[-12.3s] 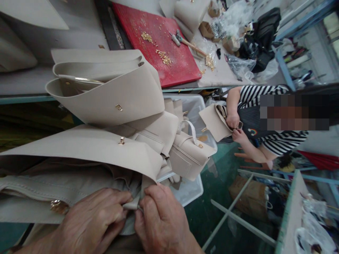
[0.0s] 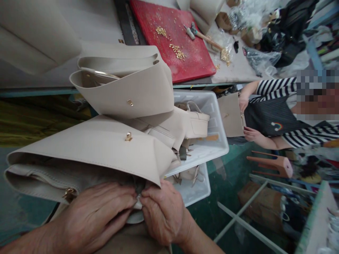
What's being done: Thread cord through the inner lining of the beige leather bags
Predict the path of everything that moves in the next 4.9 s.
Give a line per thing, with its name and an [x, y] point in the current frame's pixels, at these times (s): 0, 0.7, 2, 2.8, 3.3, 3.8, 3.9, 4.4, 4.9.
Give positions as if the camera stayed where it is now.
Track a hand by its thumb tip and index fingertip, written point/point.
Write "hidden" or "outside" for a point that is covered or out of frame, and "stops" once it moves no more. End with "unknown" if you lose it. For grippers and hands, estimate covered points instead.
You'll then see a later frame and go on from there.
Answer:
beige leather bag with gold clasp: [93, 164] [94, 162] [95, 162] [95, 160] [95, 158] [92, 159] [92, 158] [95, 157] [97, 160]
left hand: [123, 205]/[133, 204] [127, 201]/[125, 216] [130, 200]/[131, 207] [131, 193]/[135, 204] [127, 191]/[138, 199] [119, 195]/[132, 204] [119, 195]/[131, 206] [130, 187]/[135, 193] [132, 194]/[139, 199]
right hand: [148, 202]/[137, 201] [149, 201]/[138, 201] [150, 203]/[142, 205] [150, 196]/[142, 199] [146, 196]/[142, 197] [144, 199]/[139, 203] [145, 199]/[140, 203] [146, 190]/[141, 188] [147, 195]/[142, 194]

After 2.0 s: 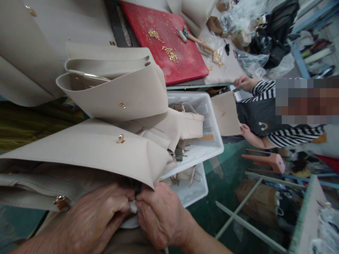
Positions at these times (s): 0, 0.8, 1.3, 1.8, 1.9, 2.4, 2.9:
left hand: [122, 206]/[124, 213] [124, 199]/[128, 210] [120, 197]/[131, 204] [112, 201]/[125, 211] [111, 202]/[124, 212] [122, 193]/[128, 198] [124, 200]/[132, 204]
right hand: [143, 208]/[135, 211] [143, 201]/[135, 204] [139, 201]/[135, 202] [137, 204]/[133, 208] [138, 204]/[133, 209] [139, 195]/[134, 193] [141, 199]/[135, 199]

